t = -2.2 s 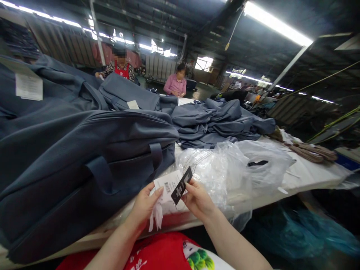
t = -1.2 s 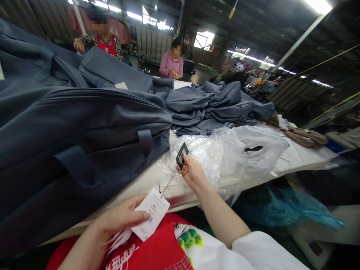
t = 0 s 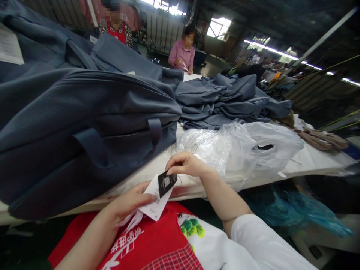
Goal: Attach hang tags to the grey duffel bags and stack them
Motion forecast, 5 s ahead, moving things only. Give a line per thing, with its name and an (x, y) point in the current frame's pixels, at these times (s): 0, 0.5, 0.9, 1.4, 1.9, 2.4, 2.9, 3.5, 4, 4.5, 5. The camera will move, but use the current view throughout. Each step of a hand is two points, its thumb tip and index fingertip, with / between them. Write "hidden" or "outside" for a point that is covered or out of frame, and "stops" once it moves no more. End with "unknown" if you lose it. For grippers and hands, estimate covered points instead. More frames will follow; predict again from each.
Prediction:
black and white hang tags on string: (161, 191) (155, 207) (142, 202) (142, 204) (136, 207) (137, 209) (109, 259) (53, 258) (41, 243) (95, 174) (97, 185)
grey duffel bag: (90, 135) (90, 135) (90, 135) (90, 135) (90, 135) (90, 135) (90, 135) (90, 135) (101, 134) (106, 140) (113, 140)
bunch of white paper strips: (130, 221) (134, 224) (116, 228) (111, 232) (106, 235) hidden hidden hidden hidden hidden hidden
left hand: (159, 199)/(164, 188) (159, 204)/(163, 190) (144, 202)/(149, 186) (144, 207)/(150, 192) (136, 211)/(145, 192) (132, 216)/(146, 189) (94, 253)/(140, 199) (45, 220)/(57, 241) outside/(10, 219) (70, 154)/(80, 153) (62, 165)/(86, 158)
right hand: (166, 172)/(166, 172) (152, 196)/(150, 194) (168, 165)/(156, 161) (154, 184)/(150, 187) (163, 157)/(163, 164) (153, 156)/(153, 160) (114, 170)/(107, 173) (72, 183)/(62, 197) (83, 135)/(85, 125) (96, 150)/(89, 156) (92, 142)/(71, 156)

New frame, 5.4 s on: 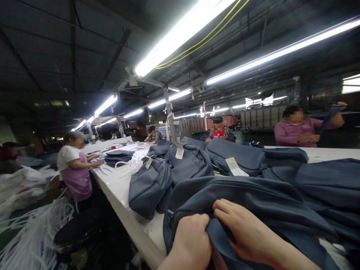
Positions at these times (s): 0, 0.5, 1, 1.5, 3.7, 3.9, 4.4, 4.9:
black and white hang tags on string: (217, 259) (219, 247) (221, 242) (223, 246) hidden hidden (173, 149) (173, 149)
grey duffel bag: (242, 224) (226, 219) (225, 218) (225, 224) hidden hidden (170, 143) (170, 143)
bunch of white paper strips: hidden hidden (194, 241) (198, 254) hidden hidden hidden hidden
left hand: (207, 226)/(211, 236) (200, 206)/(204, 215) (205, 202)/(206, 211) (202, 217)/(207, 223) unknown
right hand: (223, 227)/(219, 229) (245, 251)/(244, 268) outside/(195, 255) (234, 258)/(218, 228) unknown

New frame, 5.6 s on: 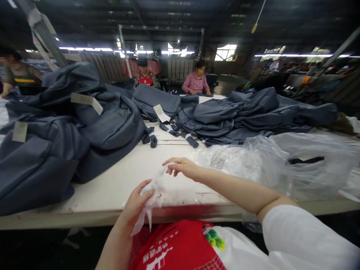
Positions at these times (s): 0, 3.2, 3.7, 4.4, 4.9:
grey duffel bag: (215, 113) hidden (210, 121) (158, 165) (153, 162)
bunch of white paper strips: (151, 199) hidden (155, 175) (71, 182) (70, 175)
white tissue paper piece: (161, 180) hidden (274, 73) (234, 141) (214, 148)

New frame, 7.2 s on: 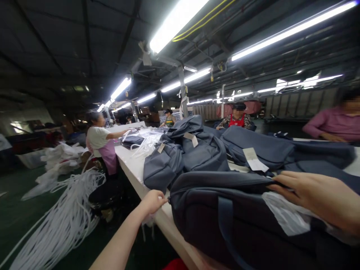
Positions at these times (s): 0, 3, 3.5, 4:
grey duffel bag: (247, 221) hidden hidden (257, 252)
bunch of white paper strips: (148, 224) hidden hidden (185, 228)
rolled grey shoulder strap: (237, 189) (237, 189) (237, 191) (233, 181)
right hand: (268, 183)/(274, 182) (286, 179)/(287, 181) (233, 187)/(234, 185) (231, 177)/(234, 178)

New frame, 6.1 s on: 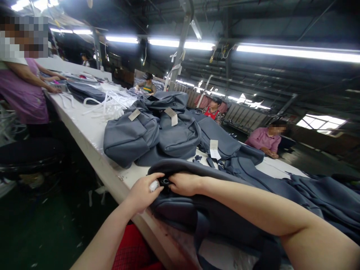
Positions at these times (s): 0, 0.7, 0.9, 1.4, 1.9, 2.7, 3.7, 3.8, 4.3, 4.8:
grey duffel bag: (219, 208) (214, 207) (213, 208) (214, 211) (208, 215) (211, 217) (229, 213) (227, 211) (225, 209) (208, 199)
bunch of white paper strips: (154, 186) (133, 206) (136, 198) (145, 192) (142, 189) (164, 187) (230, 203) (222, 198) (146, 173) (141, 179)
left hand: (160, 186)/(163, 175) (146, 182)/(145, 185) (148, 181)/(147, 186) (148, 187)/(150, 189) (148, 186)/(147, 187) (175, 191)/(171, 174) (234, 204)/(226, 204) (227, 201)/(220, 204) (153, 176)/(148, 181) (149, 180)/(144, 183)
right hand: (169, 187)/(171, 187) (163, 185)/(167, 189) (157, 183)/(163, 187) (152, 184)/(156, 186) (171, 194)/(172, 190) (224, 225)/(209, 218) (252, 216)/(247, 191) (251, 212)/(245, 191) (246, 199)/(241, 180) (239, 194)/(236, 176)

